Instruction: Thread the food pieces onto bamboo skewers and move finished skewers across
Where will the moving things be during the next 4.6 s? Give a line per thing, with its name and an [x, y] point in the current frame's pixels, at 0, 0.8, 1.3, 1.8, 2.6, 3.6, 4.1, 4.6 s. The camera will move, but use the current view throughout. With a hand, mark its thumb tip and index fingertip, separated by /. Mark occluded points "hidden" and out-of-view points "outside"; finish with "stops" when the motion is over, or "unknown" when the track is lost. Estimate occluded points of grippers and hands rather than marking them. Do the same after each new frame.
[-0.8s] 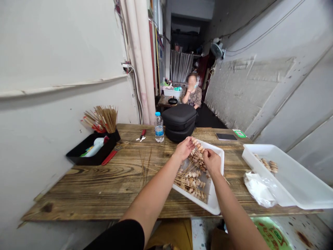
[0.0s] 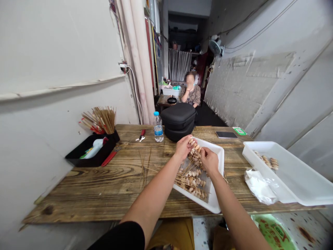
bamboo skewer with meat pieces: [198, 148] [195, 150] [197, 147] [198, 147] [205, 142] [282, 165] [277, 165] [271, 164]
left hand: [191, 136]/[192, 136] [191, 137]/[191, 138] [190, 135]/[191, 134] [191, 137]/[192, 137] [194, 144]/[194, 140] [195, 162]/[198, 162] [193, 161]/[195, 160] [194, 161]/[191, 163]
right hand: [203, 149]/[200, 150] [195, 152]/[195, 152] [197, 150]/[197, 146] [198, 150]/[199, 146] [204, 147]/[208, 142] [292, 173]/[289, 171] unknown

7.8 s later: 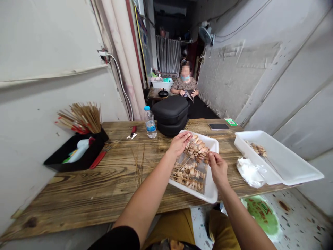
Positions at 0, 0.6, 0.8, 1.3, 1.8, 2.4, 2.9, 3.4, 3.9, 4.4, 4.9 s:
bamboo skewer with meat pieces: [203, 149] [203, 150] [203, 150] [203, 151] [203, 150] [202, 150] [200, 151] stops
left hand: [189, 135]/[190, 132] [188, 134]/[188, 130] [190, 136]/[189, 130] [187, 133]/[188, 132] [190, 133]/[190, 132] [189, 132]/[188, 133] [190, 134]/[189, 132] [192, 139]/[191, 137] [188, 136]/[184, 136] [188, 136]/[187, 135] [191, 137]/[189, 134]
right hand: [210, 153]/[206, 156] [209, 154]/[206, 155] [209, 154]/[206, 154] [209, 155]/[206, 154] [209, 154]/[206, 154] [208, 155]/[206, 154] [205, 155]/[202, 156] [200, 158]/[198, 154] stops

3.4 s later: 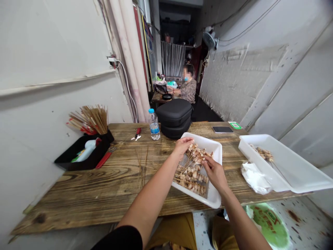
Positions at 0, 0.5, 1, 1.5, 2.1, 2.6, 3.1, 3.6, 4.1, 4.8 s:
left hand: [195, 141]/[194, 139] [191, 138]/[187, 138] [191, 138]/[190, 138] [194, 140]/[192, 137] [195, 143]/[195, 140] [193, 141]/[195, 139] [194, 140]/[195, 139] [195, 139]/[195, 138] [196, 140]/[197, 141] [197, 140]/[198, 138]

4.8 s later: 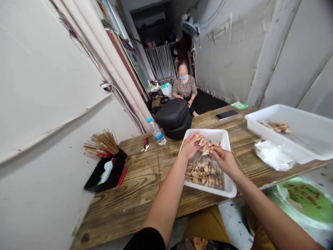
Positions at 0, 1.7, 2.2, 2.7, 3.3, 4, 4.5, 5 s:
bamboo skewer with meat pieces: [207, 147] [278, 128] [282, 131] stops
bamboo skewer with meat pieces: hidden hidden hidden hidden [213, 136] [209, 131] [208, 132] [204, 134]
left hand: [199, 136]/[200, 133] [202, 140]/[205, 145] [202, 143]/[205, 149] [201, 154]/[200, 155] [209, 167]/[209, 165] [198, 157]/[196, 157] [203, 150]/[201, 152] [200, 135]/[200, 137]
right hand: [212, 153]/[209, 153] [276, 117]/[282, 128] [216, 164]/[216, 164] unknown

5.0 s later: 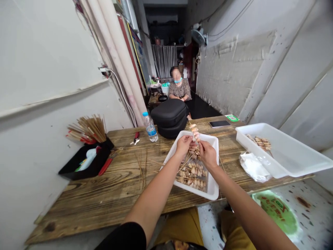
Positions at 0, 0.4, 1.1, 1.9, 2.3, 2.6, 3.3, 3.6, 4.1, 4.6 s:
bamboo skewer with meat pieces: [196, 135] [193, 135] [192, 136] [191, 138] [191, 139] [190, 141] stops
left hand: [192, 136]/[192, 138] [183, 128]/[182, 130] [181, 128]/[179, 127] [181, 129]/[180, 128] [184, 132]/[181, 132] [180, 132]/[177, 133] stops
right hand: [200, 144]/[197, 142] [197, 145]/[195, 143] [197, 144]/[195, 142] [198, 145]/[197, 146] [198, 146]/[198, 146] [197, 147]/[196, 148] [197, 148]/[197, 151] stops

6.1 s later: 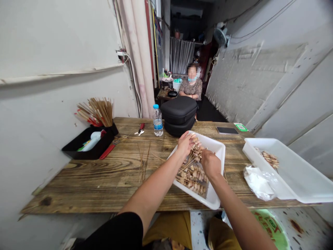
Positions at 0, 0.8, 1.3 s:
bamboo skewer with meat pieces: [198, 146] [274, 159] [272, 160]
left hand: [192, 134]/[190, 131] [197, 146]/[199, 144] [198, 148]/[200, 147]
right hand: [204, 153]/[202, 156] [281, 164]/[277, 165] [280, 164]/[276, 164]

